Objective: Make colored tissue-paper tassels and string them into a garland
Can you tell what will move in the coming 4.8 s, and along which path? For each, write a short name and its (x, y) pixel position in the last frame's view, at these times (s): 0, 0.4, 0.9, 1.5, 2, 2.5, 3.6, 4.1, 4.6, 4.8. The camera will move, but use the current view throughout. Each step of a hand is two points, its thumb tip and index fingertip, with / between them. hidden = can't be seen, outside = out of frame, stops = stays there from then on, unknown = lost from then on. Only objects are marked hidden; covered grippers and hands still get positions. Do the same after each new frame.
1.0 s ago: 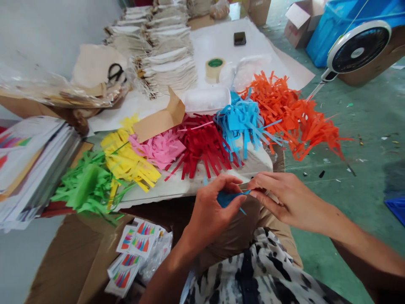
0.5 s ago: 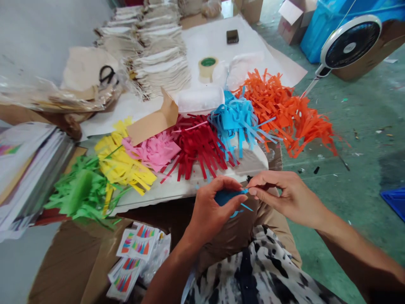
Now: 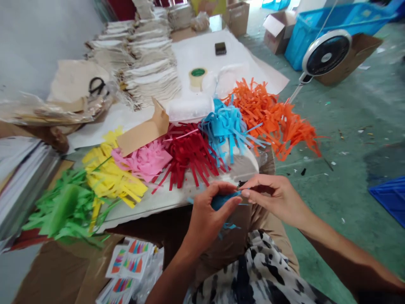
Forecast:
blue tissue-paper tassel: (223, 203) (233, 212) (266, 161) (290, 125) stops
blue fringed tissue-paper sheet: hidden hidden hidden hidden hidden hidden (233, 131) (228, 121) (278, 128) (273, 156)
left hand: (239, 197)/(236, 192) (246, 199)/(240, 215) (258, 186)/(257, 194) (214, 134)/(218, 137) (219, 128)/(221, 131) (214, 126)/(216, 128) (217, 126)/(219, 128) (218, 126)/(221, 125) (216, 134)/(227, 127) (220, 133)/(234, 134)
right hand: (240, 194)/(239, 195) (254, 193)/(254, 197) (305, 127)/(305, 132) (272, 147)/(273, 137) (226, 133)/(223, 128) (225, 126)/(224, 126) (250, 127)/(248, 129) (238, 136)/(234, 129) (317, 128)/(313, 121) (302, 161)/(297, 154)

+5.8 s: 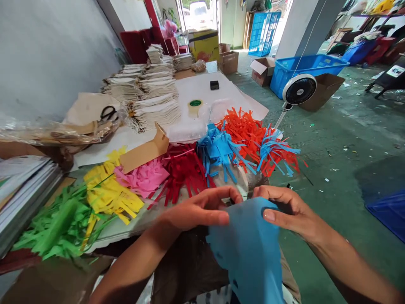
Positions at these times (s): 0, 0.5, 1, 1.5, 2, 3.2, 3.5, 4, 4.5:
blue fringed tissue-paper sheet: (248, 245) (221, 202) (219, 194) (217, 195) (231, 199) (230, 195) (229, 197) (231, 196) (233, 196)
left hand: (232, 222)/(237, 209) (196, 216)/(200, 222) (237, 219)/(240, 197) (234, 198)/(240, 188) (227, 213)/(234, 208) (224, 208)/(223, 208) (224, 200)/(222, 203) (222, 195)/(218, 200) (228, 198)/(234, 198)
right hand: (263, 214)/(270, 219) (242, 183)/(250, 187) (238, 184)/(240, 173) (242, 211)/(237, 189) (250, 209)/(239, 203) (246, 201)/(245, 201) (241, 195)/(243, 198) (242, 192)/(247, 193) (249, 189)/(250, 188)

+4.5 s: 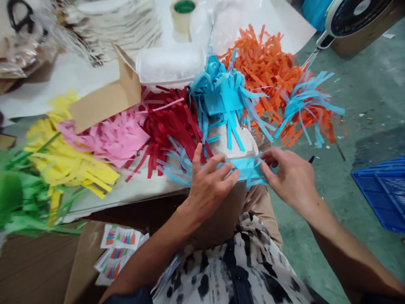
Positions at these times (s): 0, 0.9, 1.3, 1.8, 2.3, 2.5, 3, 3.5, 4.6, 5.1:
blue fringed tissue-paper sheet: (238, 170) (242, 168) (242, 164) (232, 171) (243, 170) (243, 170) (238, 168) (237, 166) (227, 166) (238, 172)
left hand: (233, 174)/(240, 173) (236, 183)/(249, 174) (243, 196)/(248, 175) (189, 185)/(190, 188) (236, 184)/(247, 175) (236, 182)/(247, 175) (229, 177)/(231, 174) (223, 164)/(216, 169) (183, 174)/(195, 174) (236, 190)/(245, 179)
right hand: (261, 162)/(261, 161) (315, 174)/(311, 165) (250, 188)/(244, 170) (254, 185)/(246, 173) (261, 179)/(258, 163) (286, 177)/(283, 157) (257, 176)/(251, 173) (253, 163)/(260, 165) (266, 178)/(253, 171) (256, 183)/(252, 175)

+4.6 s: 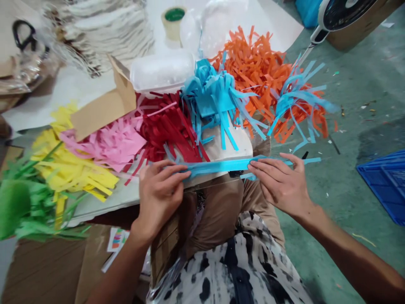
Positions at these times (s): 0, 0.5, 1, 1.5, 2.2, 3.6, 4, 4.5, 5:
blue fringed tissue-paper sheet: (221, 166) (233, 172) (231, 179) (228, 176) (228, 175) (224, 177) (228, 177) stops
left hand: (179, 175)/(190, 175) (231, 189)/(239, 178) (223, 186)/(228, 183) (215, 181)/(216, 182) (212, 175)/(208, 178) (203, 186)/(211, 182) (222, 185)/(224, 182) (217, 188)/(223, 186) (221, 181)/(219, 183)
right hand: (261, 176)/(247, 170) (250, 181)/(246, 174) (248, 181)/(240, 179) (248, 176)/(243, 174) (245, 172)/(246, 173) (248, 186)/(239, 181) (239, 181)/(237, 179) (243, 181)/(236, 182) (240, 177)/(241, 177)

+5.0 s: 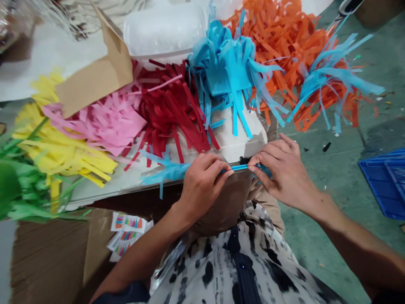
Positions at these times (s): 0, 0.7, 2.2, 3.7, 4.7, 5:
blue fringed tissue-paper sheet: (239, 167) (239, 166) (235, 172) (243, 190) (223, 186) (200, 180)
left hand: (232, 171)/(229, 172) (225, 166)/(220, 167) (233, 178)/(235, 178) (252, 172)/(238, 175) (236, 164)/(224, 174) (211, 157)/(207, 161)
right hand: (253, 167)/(252, 167) (255, 164)/(257, 163) (249, 176)/(237, 179) (248, 147)/(242, 149) (226, 149)/(223, 137) (198, 139)/(205, 146)

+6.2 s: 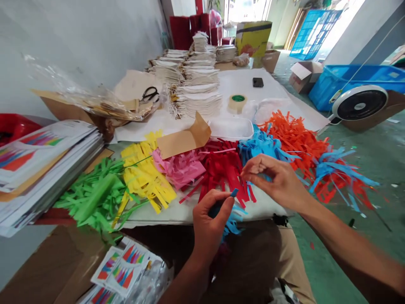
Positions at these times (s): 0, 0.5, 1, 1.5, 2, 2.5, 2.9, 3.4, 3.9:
blue fringed tissue-paper sheet: (229, 215) (249, 225) (257, 235) (261, 238) (260, 235) (264, 231) (271, 228) (305, 221) (360, 155)
left hand: (233, 199)/(235, 200) (263, 215)/(268, 215) (273, 229)/(278, 224) (278, 230)/(283, 232) (280, 229)/(284, 228) (285, 232)/(275, 224) (285, 227)/(278, 223) (295, 228)/(288, 240) (281, 228)/(282, 237)
right hand: (244, 174)/(244, 174) (278, 211)/(275, 209) (294, 221)/(292, 225) (294, 228)/(297, 231) (290, 226)/(290, 224) (294, 228)/(294, 230) (297, 226)/(290, 223) (351, 191)/(340, 197) (335, 180)/(333, 176)

